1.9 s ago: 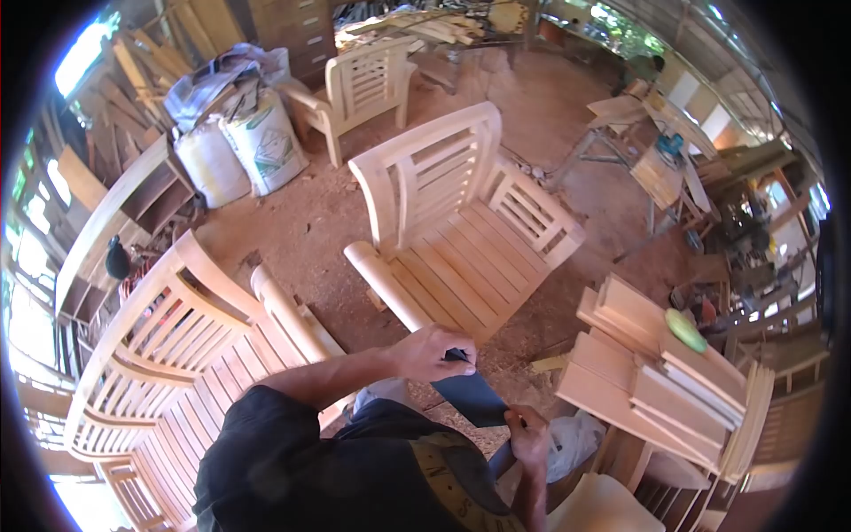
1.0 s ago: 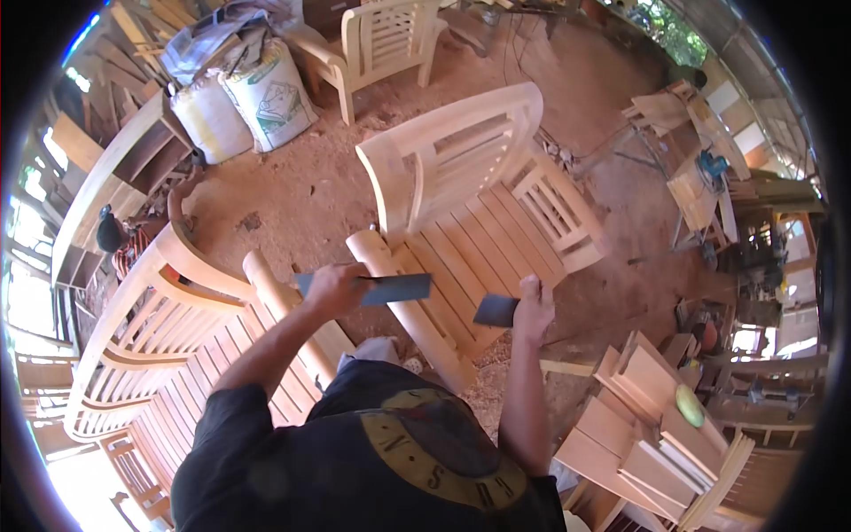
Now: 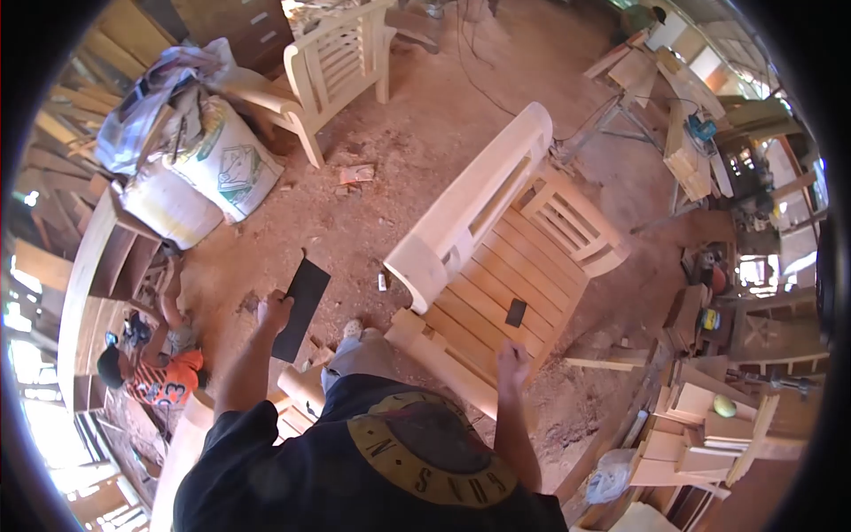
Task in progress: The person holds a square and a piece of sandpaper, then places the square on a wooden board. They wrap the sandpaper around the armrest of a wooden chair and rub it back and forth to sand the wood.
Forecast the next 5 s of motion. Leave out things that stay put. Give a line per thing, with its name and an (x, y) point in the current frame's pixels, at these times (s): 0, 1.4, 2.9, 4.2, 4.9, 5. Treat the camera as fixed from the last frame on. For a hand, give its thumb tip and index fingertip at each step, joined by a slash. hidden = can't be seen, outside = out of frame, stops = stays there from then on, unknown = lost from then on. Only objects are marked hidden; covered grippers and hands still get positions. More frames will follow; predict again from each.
large sandpaper sheet, black with yellow back: (300, 309) (212, 277) (369, 86) (476, 14) outside outside
left hand: (291, 301)/(285, 300) (206, 271)/(205, 274) (369, 80)/(362, 81) (476, 10)/(470, 12) outside outside
right hand: (505, 346)/(505, 344) (476, 171)/(506, 175) (505, 100)/(508, 100) (555, 70)/(557, 72) (536, 41)/(536, 40) (536, 40)/(537, 40)

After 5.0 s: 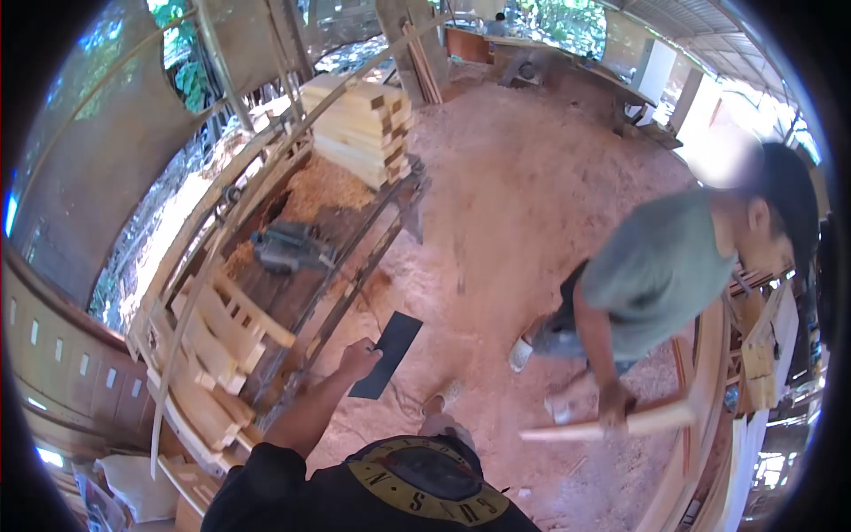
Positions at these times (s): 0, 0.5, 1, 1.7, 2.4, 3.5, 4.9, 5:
large sandpaper sheet, black with yellow back: (387, 355) (447, 271) (551, 212) (645, 208) (698, 215) (731, 210) (732, 192) (737, 199)
metal try square with black handle: hidden (721, 293) (721, 293) (721, 293) (720, 295) (744, 279) (730, 240) (728, 240)
left hand: (381, 354)/(373, 350) (446, 261)/(439, 260) (550, 203)/(544, 201) (643, 202)/(639, 201) (696, 208)/(693, 209) (729, 193)/(732, 199) (729, 177)/(731, 181) (736, 185)/(736, 190)
right hand: (486, 476)/(486, 479) (542, 407)/(541, 409) (550, 375)/(552, 376) (704, 281)/(706, 287) (709, 286)/(712, 293) (741, 270)/(747, 268) (736, 241)/(742, 236) (735, 240)/(740, 234)

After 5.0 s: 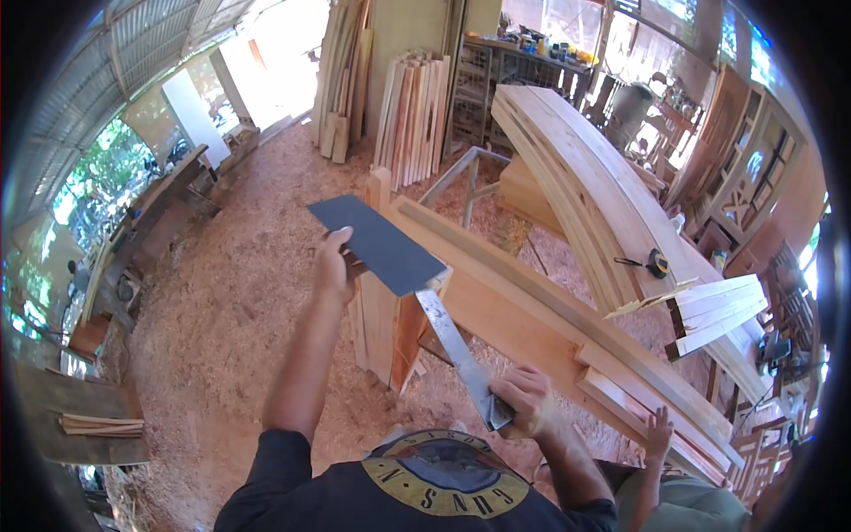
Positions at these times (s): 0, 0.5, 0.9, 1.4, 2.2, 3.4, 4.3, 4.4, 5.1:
large sandpaper sheet, black with yellow back: (378, 245) (401, 246) (410, 240) (443, 259) (271, 327) (184, 296) (253, 320) (257, 321) (262, 314)
metal try square with black handle: (460, 351) (480, 336) (498, 330) (526, 338) (362, 335) (273, 300) (318, 307) (323, 307) (349, 309)
left hand: (346, 228)/(356, 228) (387, 258)/(407, 249) (420, 276)/(430, 256) (446, 308)/(457, 286) (319, 360)/(328, 338) (173, 324)/(188, 299) (200, 295)/(225, 280) (204, 297)/(228, 281) (195, 294)/(214, 274)
right hand: (495, 408)/(491, 388) (490, 387)/(489, 374) (506, 379)/(498, 368) (514, 365)/(508, 349) (361, 371)/(350, 364) (345, 364)/(330, 358) (376, 359)/(358, 355) (381, 359)/(363, 355) (415, 364)/(400, 367)

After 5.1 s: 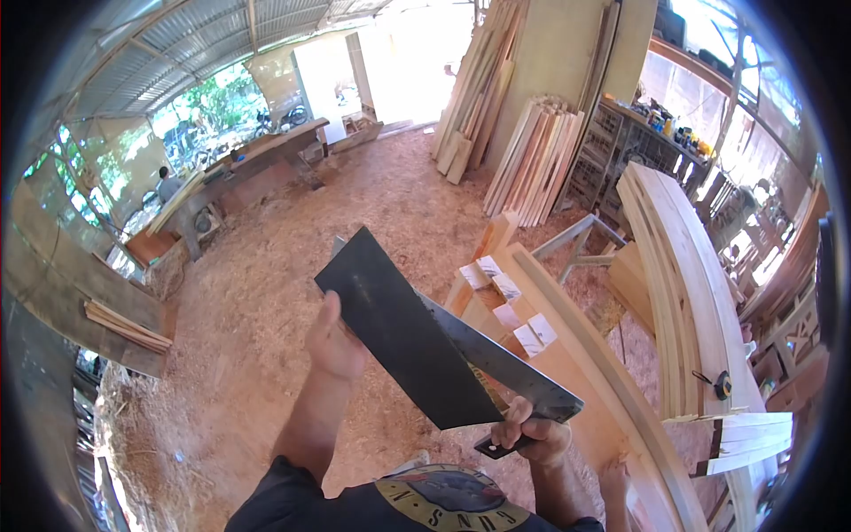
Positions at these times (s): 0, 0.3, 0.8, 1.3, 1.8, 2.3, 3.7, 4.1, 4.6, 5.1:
large sandpaper sheet, black with yellow back: (402, 332) (403, 339) (421, 347) (412, 329) (424, 342) (401, 328) (477, 362) (493, 409) outside outside
metal try square with black handle: (495, 359) (494, 365) (501, 366) (502, 354) (502, 351) (576, 305) (564, 343) (564, 343) (564, 343) hidden
sandpaper strip, black with yellow back: hidden hidden hidden hidden hidden hidden (510, 363) (524, 457) outside outside
left hand: (334, 286)/(359, 272) (341, 282)/(364, 272) (356, 285)/(375, 274) (357, 281)/(373, 270) (380, 292)/(392, 283) (369, 304)/(375, 302) (458, 321)/(457, 314) (501, 365)/(503, 365) outside outside
right hand: (533, 427)/(518, 425) (534, 433)/(519, 426) (533, 433)/(519, 424) (554, 443)/(541, 434) (546, 431)/(534, 421) (591, 367)/(590, 358) (512, 391)/(508, 379) (526, 482)/(530, 475) outside outside

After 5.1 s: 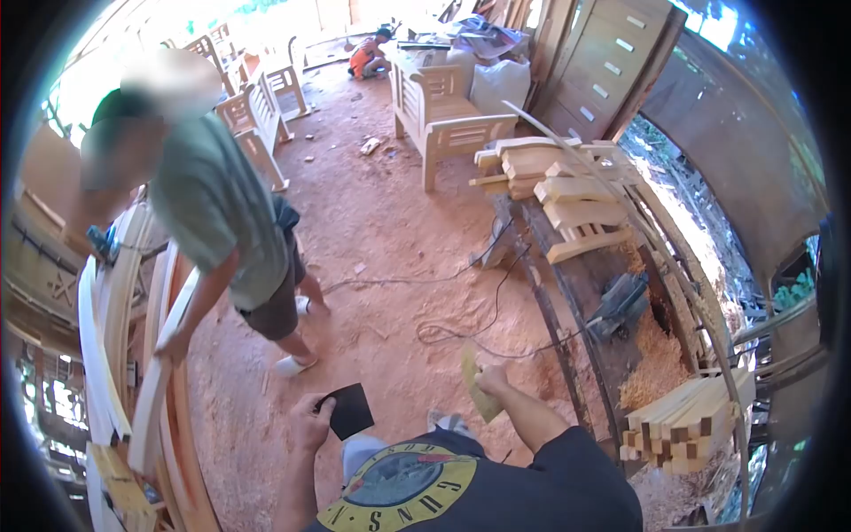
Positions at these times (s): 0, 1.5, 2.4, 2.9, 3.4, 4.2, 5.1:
large sandpaper sheet, black with yellow back: (347, 411) (306, 169) (322, 105) (322, 93) (324, 70) (277, 79) (249, 87)
sandpaper strip, black with yellow back: (479, 383) (447, 88) (436, 84) (434, 91) hidden hidden hidden
left hand: (331, 400)/(328, 398) (294, 163)/(292, 167) (308, 105)/(306, 106) (311, 86)/(310, 89) (317, 69)/(317, 71) (261, 69)/(260, 70) (235, 77)/(233, 82)
right hand: (477, 376)/(479, 370) (453, 85)/(455, 81) (442, 80)/(446, 82) (445, 87)/(451, 89) (424, 58)/(425, 57) (297, 80)/(291, 86) (268, 89)/(263, 94)

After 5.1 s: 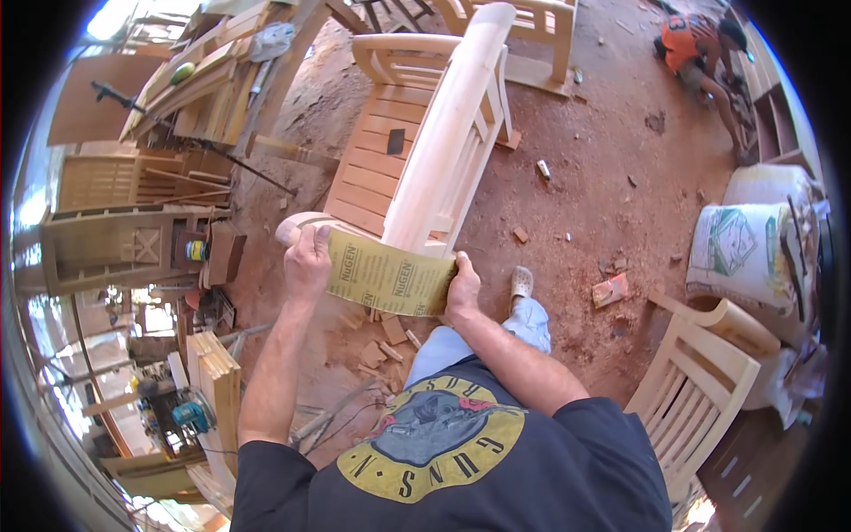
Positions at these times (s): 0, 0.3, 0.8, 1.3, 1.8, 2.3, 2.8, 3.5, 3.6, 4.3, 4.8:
large sandpaper sheet, black with yellow back: (387, 277) (382, 268) (393, 270) (386, 267) (395, 269) (378, 264) (380, 267) (389, 271) (375, 261) (397, 274) (379, 270)
left hand: (325, 226)/(321, 237) (337, 216)/(331, 229) (372, 232)/(367, 247) (360, 225)/(352, 237) (371, 228)/(361, 240) (353, 221)/(350, 229) (350, 221)/(343, 233) (364, 226)/(356, 239) (343, 217)/(335, 232) (375, 229)/(367, 240) (357, 224)/(347, 239)
right hand: (462, 254)/(442, 257) (456, 246)/(441, 259) (442, 233)/(431, 247) (442, 238)/(426, 246) (448, 240)/(434, 253) (441, 234)/(424, 245) (443, 237)/(424, 250) (443, 238)/(424, 253) (441, 232)/(420, 244) (448, 243)/(430, 256) (439, 242)/(423, 252)

